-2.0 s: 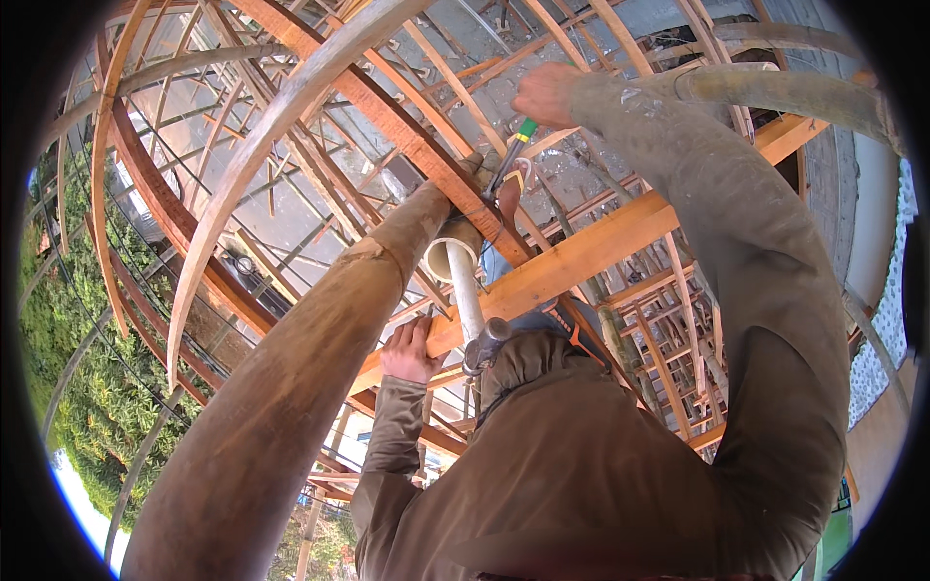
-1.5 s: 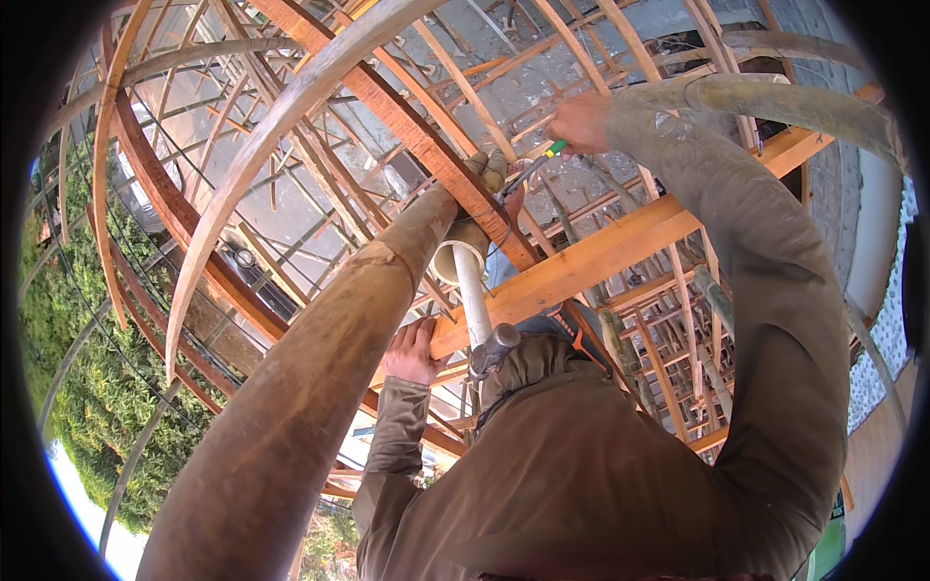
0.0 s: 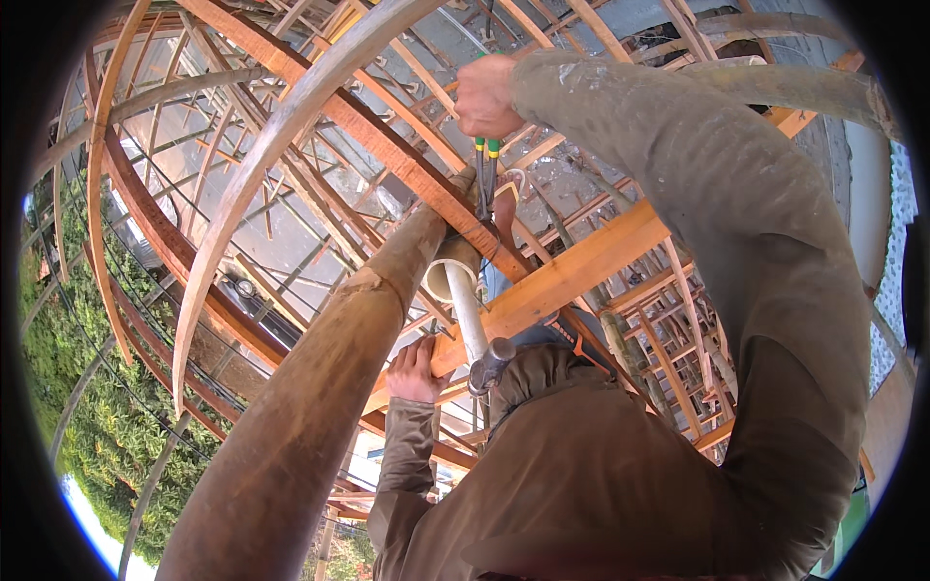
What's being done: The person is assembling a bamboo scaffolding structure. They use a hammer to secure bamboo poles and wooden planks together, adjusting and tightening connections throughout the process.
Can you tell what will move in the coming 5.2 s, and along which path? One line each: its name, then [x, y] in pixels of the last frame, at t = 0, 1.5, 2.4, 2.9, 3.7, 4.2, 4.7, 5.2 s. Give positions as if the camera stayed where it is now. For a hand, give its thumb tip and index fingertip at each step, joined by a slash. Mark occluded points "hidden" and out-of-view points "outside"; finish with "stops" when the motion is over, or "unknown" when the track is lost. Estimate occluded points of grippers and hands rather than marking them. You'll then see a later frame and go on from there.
green-handled pliers: [487, 160] [534, 179] [681, 331] [509, 230] [499, 233] [500, 235] [525, 231] [528, 235]
left hand: [449, 362]/[430, 337] [450, 360]/[430, 335] [445, 354]/[425, 333] [433, 358]/[410, 342] [433, 360]/[408, 338] [427, 357]/[410, 340] [435, 362]/[408, 345] [431, 361]/[417, 341]
right hand: [501, 117]/[502, 116] [563, 170]/[568, 165] [704, 348]/[681, 311] [542, 253]/[530, 230] [524, 242]/[518, 233] [525, 237]/[519, 229] [540, 227]/[535, 221] [545, 251]/[540, 245]

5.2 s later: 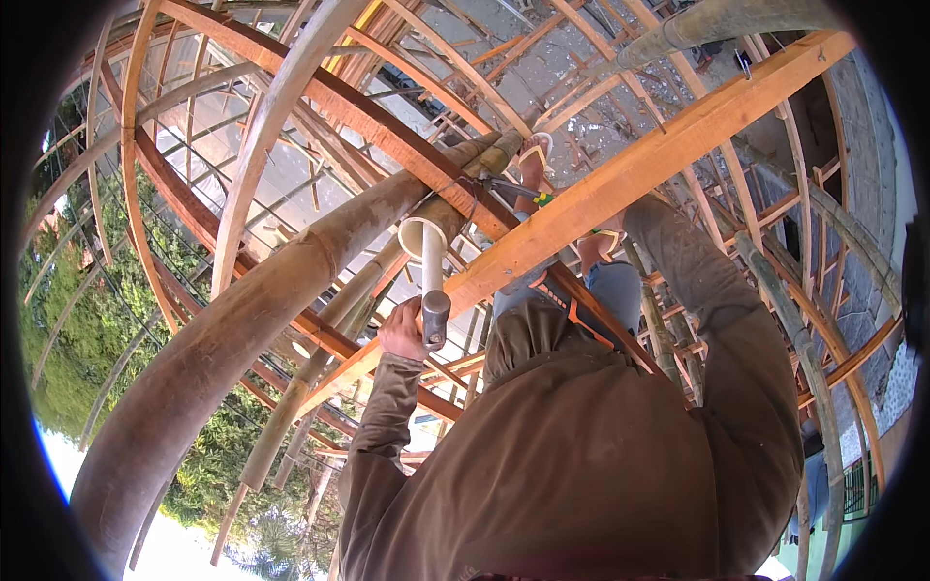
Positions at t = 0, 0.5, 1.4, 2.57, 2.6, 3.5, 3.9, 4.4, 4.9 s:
green-handled pliers: [532, 196] [600, 227] [541, 180] [632, 227] [632, 228] [626, 233] [578, 213] [511, 192] [517, 193]
right hand: [550, 213]/[546, 207] [573, 216]/[569, 211] [561, 220]/[555, 204] [633, 243]/[634, 214] [633, 244]/[634, 214] [621, 250]/[610, 244] [586, 229]/[577, 209] [533, 210]/[528, 182] [537, 223]/[540, 197]

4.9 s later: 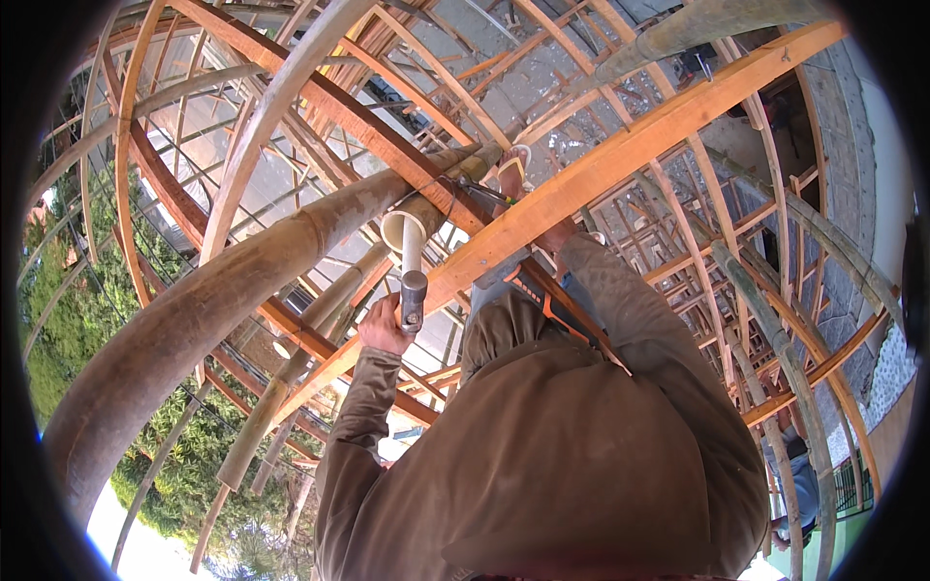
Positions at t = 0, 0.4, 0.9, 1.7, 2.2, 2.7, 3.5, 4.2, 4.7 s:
green-handled pliers: [494, 198] [498, 196] [509, 207] [520, 181] [510, 166] [514, 184] [517, 214] [521, 174] [512, 182]
right hand: [513, 226]/[516, 202] [530, 222]/[534, 203] [532, 240]/[536, 232] [542, 198]/[549, 179] [542, 173]/[541, 165] [543, 196]/[542, 185] [541, 220]/[545, 210] [544, 200]/[531, 170] [521, 194]/[508, 156]

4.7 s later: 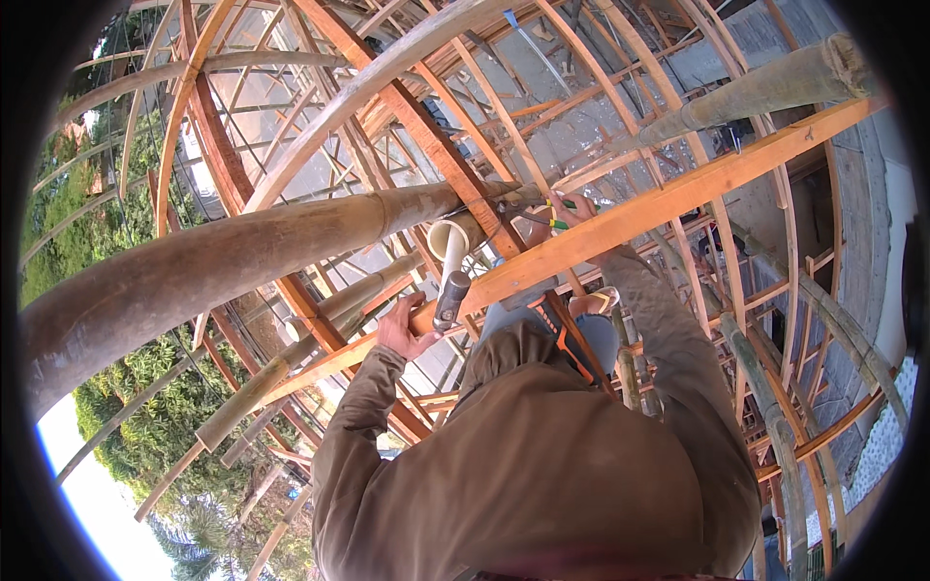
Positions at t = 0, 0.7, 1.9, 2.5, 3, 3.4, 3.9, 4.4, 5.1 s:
green-handled pliers: [549, 221] [612, 253] [563, 247] [536, 225] [538, 217] [562, 224] [553, 218] [552, 209] [609, 258]
piece of tie wire: [491, 225] [491, 225] [523, 166] [526, 133] [509, 166] [494, 193] [475, 229] [486, 233] hidden
left hand: [439, 326]/[421, 297] [416, 244]/[424, 247] [520, 160]/[535, 161] [521, 150]/[531, 147] [517, 193]/[496, 172] [502, 223]/[494, 203] [483, 243]/[480, 235] [485, 243]/[484, 240] [428, 259]/[440, 258]
right hand: [555, 234]/[551, 196] [625, 268]/[613, 232] [575, 267]/[567, 242] [559, 251]/[559, 223] [542, 241]/[542, 212] [574, 253]/[569, 225] [561, 248]/[559, 225] [550, 239]/[553, 237] [602, 270]/[604, 275]

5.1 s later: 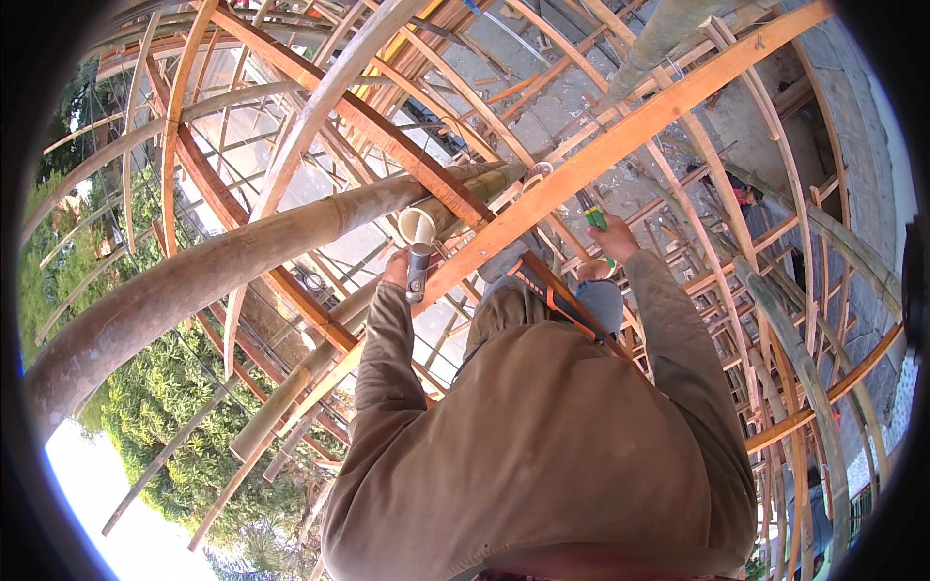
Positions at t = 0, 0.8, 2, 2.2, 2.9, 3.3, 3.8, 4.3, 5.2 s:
green-handled pliers: [594, 216] [546, 188] [521, 147] [548, 144] [597, 180] [612, 236] [613, 237] [605, 237] [626, 237]
left hand: [417, 249]/[428, 246] [439, 253]/[451, 250] [412, 243]/[413, 228] [416, 246]/[419, 232] stops
right hand: [589, 230]/[593, 234] [550, 205]/[554, 199] [507, 165]/[509, 163] [532, 154]/[530, 153] [579, 184]/[577, 187] [613, 198]/[609, 201] [607, 225]/[604, 227] [596, 225]/[595, 223] [627, 216]/[623, 217]

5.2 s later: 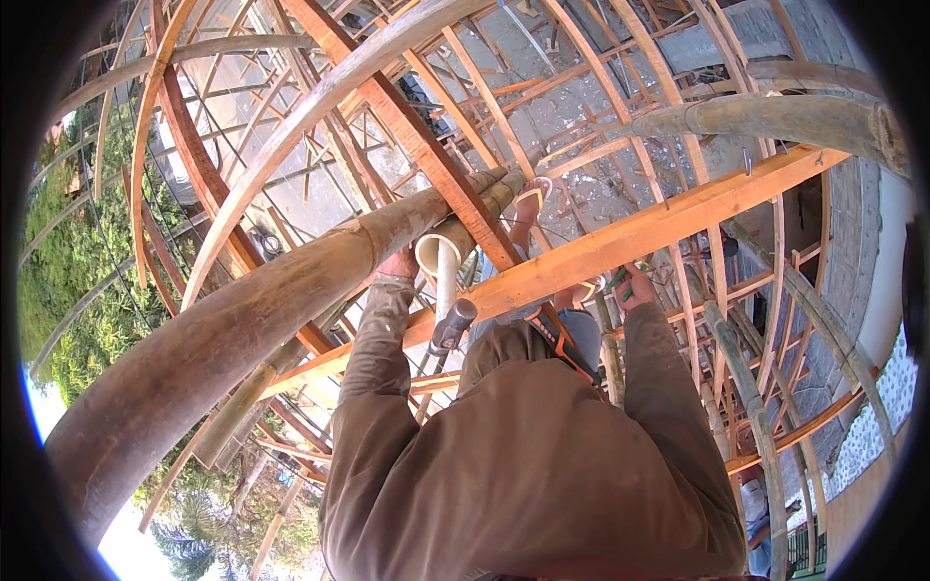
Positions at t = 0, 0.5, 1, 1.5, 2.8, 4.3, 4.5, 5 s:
green-handled pliers: [623, 279] [662, 303] [635, 310] [635, 320] [688, 292] [658, 327] [655, 332] [645, 365]
hammer with white handle: [449, 298] [449, 298] [449, 298] [449, 298] [421, 290] [453, 257] [453, 255] [445, 266]
piece of tie wire: hidden hidden [343, 243] [371, 294] hidden hidden hidden hidden
left hand: [420, 239]/[409, 218] [384, 230]/[383, 226] [354, 248]/[353, 240] [394, 318]/[365, 299] [425, 309]/[406, 288] [441, 274]/[434, 245] [413, 275]/[417, 246] [551, 323]/[575, 310]
right hand: [629, 259]/[625, 258] [661, 292]/[658, 291] [646, 297]/[642, 297] [644, 306]/[639, 306] [684, 284]/[682, 290] [646, 325]/[647, 325] [645, 332]/[644, 331] [631, 370]/[632, 365]

